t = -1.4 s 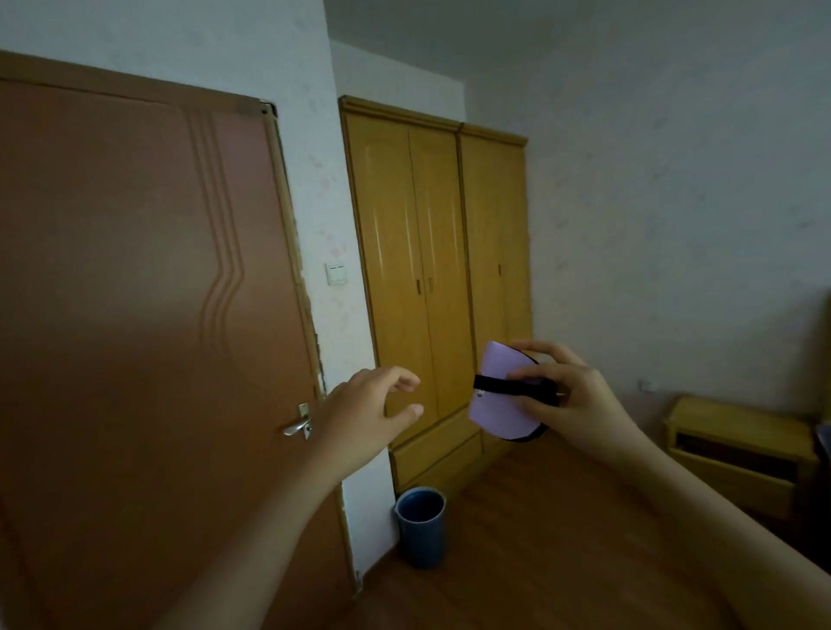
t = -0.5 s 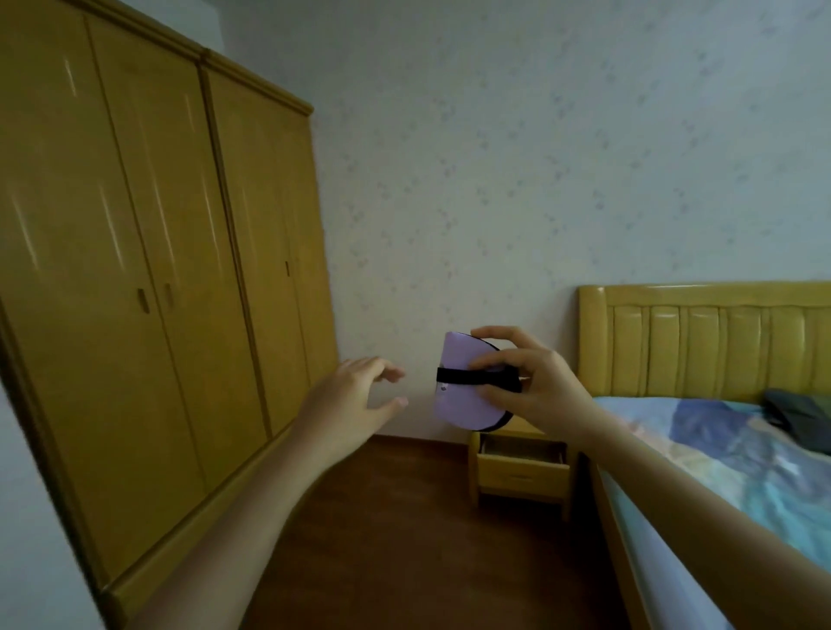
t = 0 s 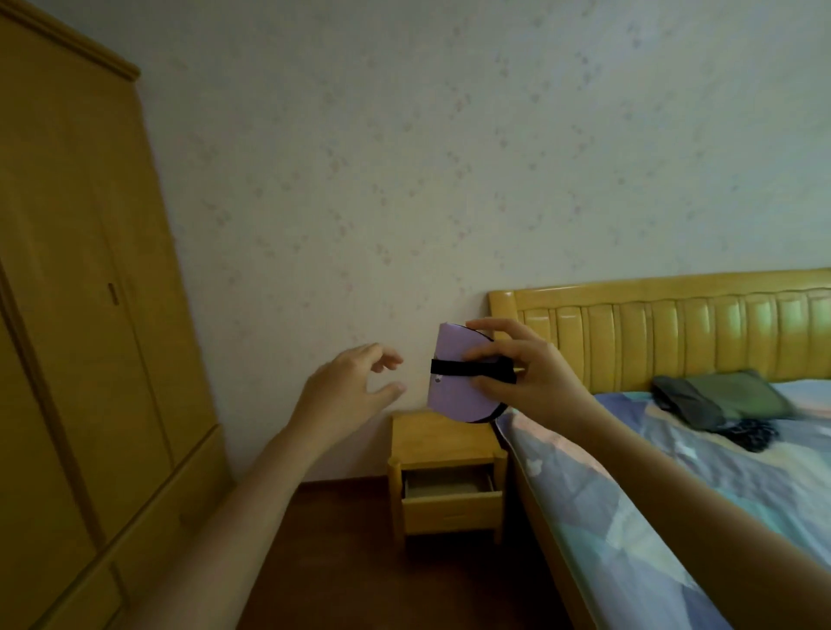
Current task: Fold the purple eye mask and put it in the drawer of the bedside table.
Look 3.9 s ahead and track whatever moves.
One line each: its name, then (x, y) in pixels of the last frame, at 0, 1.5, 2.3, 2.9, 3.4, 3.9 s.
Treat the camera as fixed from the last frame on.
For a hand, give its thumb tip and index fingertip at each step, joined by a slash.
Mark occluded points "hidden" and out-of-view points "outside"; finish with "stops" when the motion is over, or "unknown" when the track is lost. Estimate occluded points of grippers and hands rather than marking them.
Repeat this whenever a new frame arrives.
purple eye mask with black strap: (466, 373) (442, 396) (459, 482) (467, 492) (463, 470) (463, 470)
left hand: (405, 382)/(403, 360) (438, 395)/(439, 401) (435, 491)/(437, 493) (440, 492)/(441, 494) (446, 453)/(447, 455) (455, 338)/(456, 337)
right hand: (474, 379)/(461, 358) (442, 391)/(440, 386) (465, 486)/(467, 485) (475, 485)/(481, 485) (464, 458)/(463, 455) (474, 340)/(471, 334)

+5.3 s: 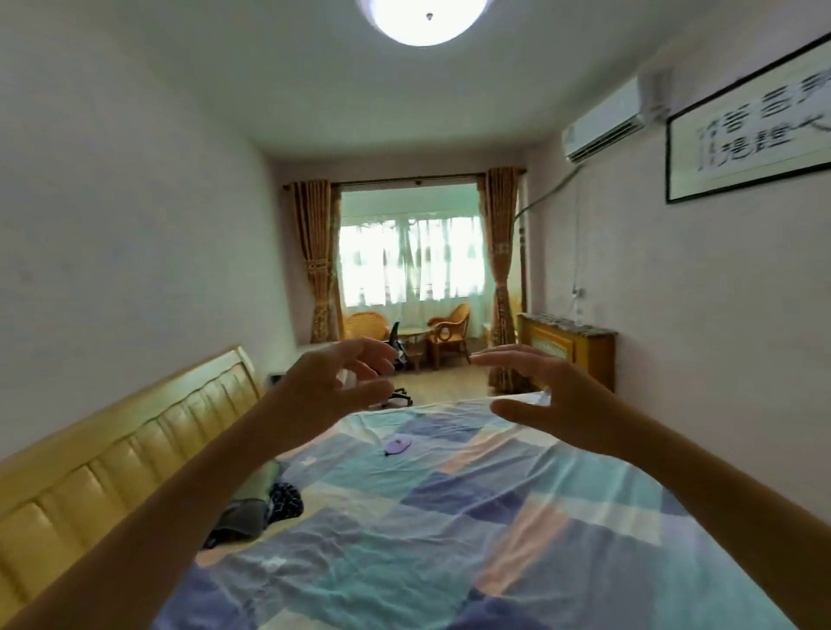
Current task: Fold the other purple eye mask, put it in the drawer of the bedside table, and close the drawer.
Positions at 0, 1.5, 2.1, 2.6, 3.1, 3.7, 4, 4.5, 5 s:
left hand: (392, 388)/(396, 359) outside outside outside outside (745, 285)/(745, 275) (685, 276)/(688, 268) (635, 273)/(631, 267) (584, 278)/(580, 272)
right hand: (488, 406)/(470, 354) outside outside outside outside (791, 279)/(785, 267) (719, 276)/(711, 268) (657, 272)/(655, 263) (601, 275)/(595, 269)

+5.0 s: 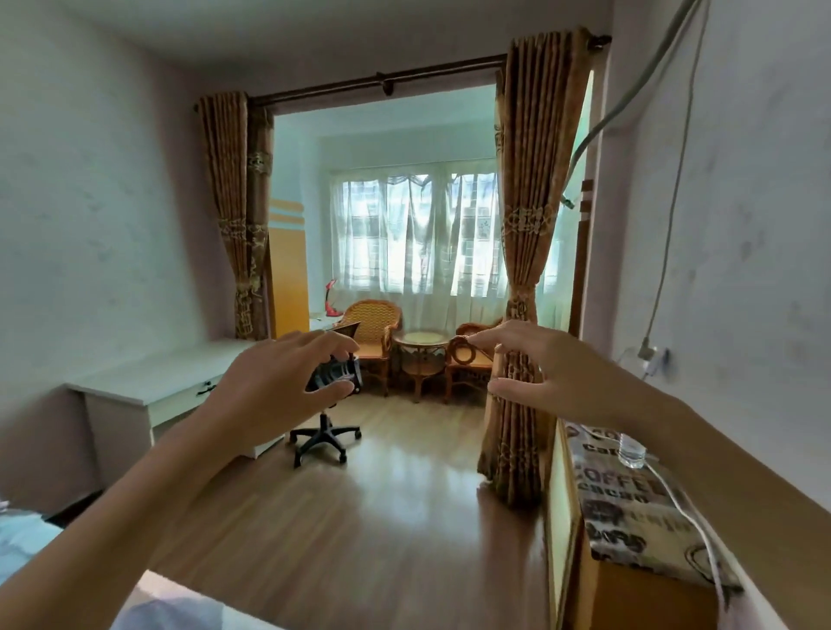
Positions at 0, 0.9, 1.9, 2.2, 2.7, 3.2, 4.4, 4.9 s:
left hand: (356, 382)/(363, 341) (291, 329)/(286, 314) (188, 332)/(178, 326) (139, 328)/(132, 321) (19, 379)/outside outside outside outside
right hand: (483, 385)/(464, 337) (335, 308)/(322, 295) (221, 319)/(207, 312) (181, 308)/(167, 300) (48, 354)/(23, 350) outside outside outside

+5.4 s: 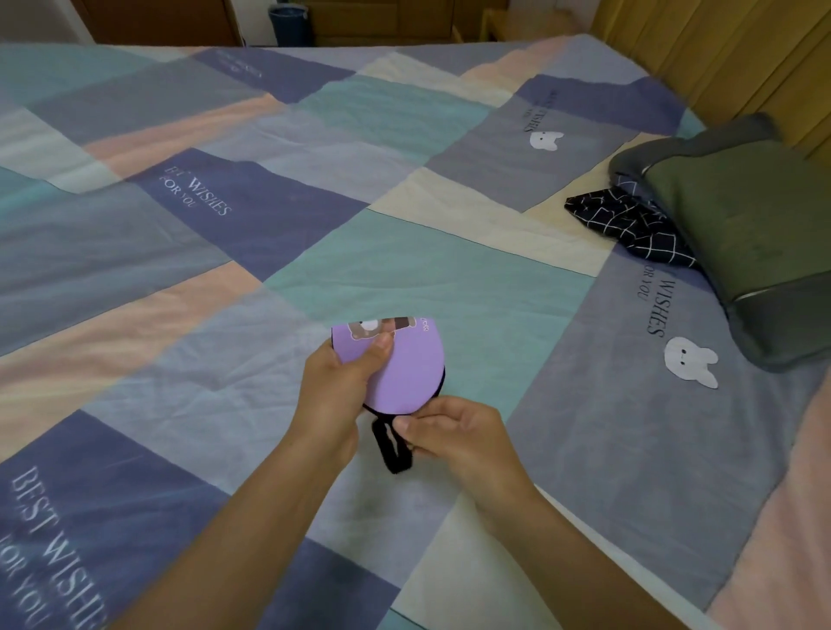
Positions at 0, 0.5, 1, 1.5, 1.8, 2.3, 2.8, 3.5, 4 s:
purple eye mask with cartoon print: (395, 365) (363, 362) (341, 345) (347, 361) (378, 387) (375, 395) (407, 417) (426, 464) (447, 482)
left hand: (388, 335)/(388, 326) (353, 334)/(345, 325) (325, 328)/(319, 318) (329, 348)/(322, 339) (363, 372)/(349, 379) (362, 377)/(346, 383) (397, 396)/(386, 388) (433, 443)/(415, 441) (471, 454)/(463, 448)
right hand: (398, 427)/(402, 426) (467, 397)/(489, 437) (460, 453)/(477, 460) (550, 414)/(545, 431) (504, 385)/(487, 351) (492, 431)/(481, 386) (443, 458)/(477, 379) (416, 513)/(435, 436) (453, 506)/(494, 508)

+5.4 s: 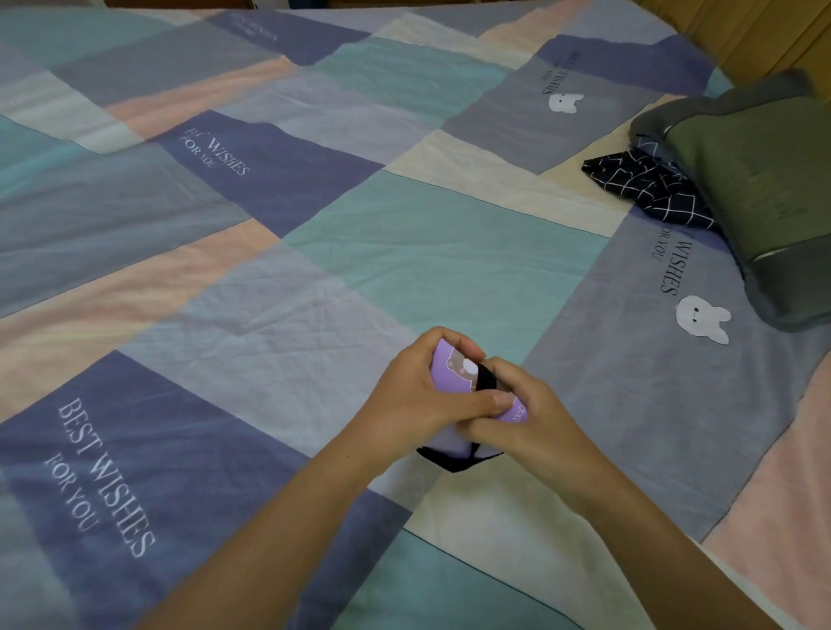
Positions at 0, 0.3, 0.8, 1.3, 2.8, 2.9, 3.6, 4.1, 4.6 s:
purple eye mask with cartoon print: (467, 400) (460, 402) (452, 375) (440, 273) hidden hidden hidden hidden hidden
left hand: (512, 400)/(486, 360) (477, 372)/(460, 338) (446, 330)/(435, 308) (390, 171)/(406, 171) unknown
right hand: (466, 423)/(458, 399) (474, 386)/(472, 368) (456, 393)/(458, 342) (457, 301)/(443, 244) unknown

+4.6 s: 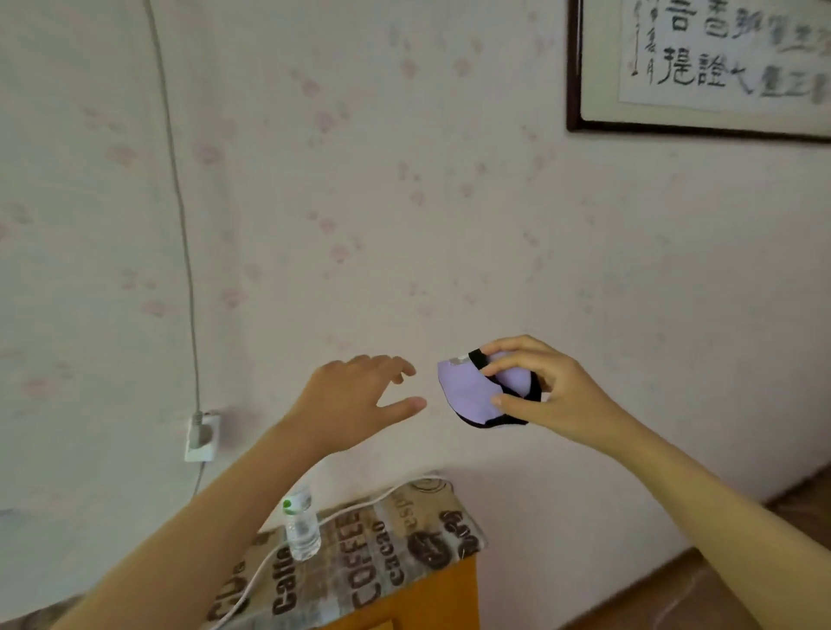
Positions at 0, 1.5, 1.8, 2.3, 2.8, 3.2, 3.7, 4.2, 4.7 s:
purple eye mask with cartoon print: (483, 387) (821, 272) outside outside outside outside outside outside outside
left hand: (426, 396)/(415, 371) (784, 273)/(792, 263) outside outside outside outside outside outside outside
right hand: (495, 400)/(481, 375) (824, 277)/(822, 265) outside outside outside outside outside outside outside

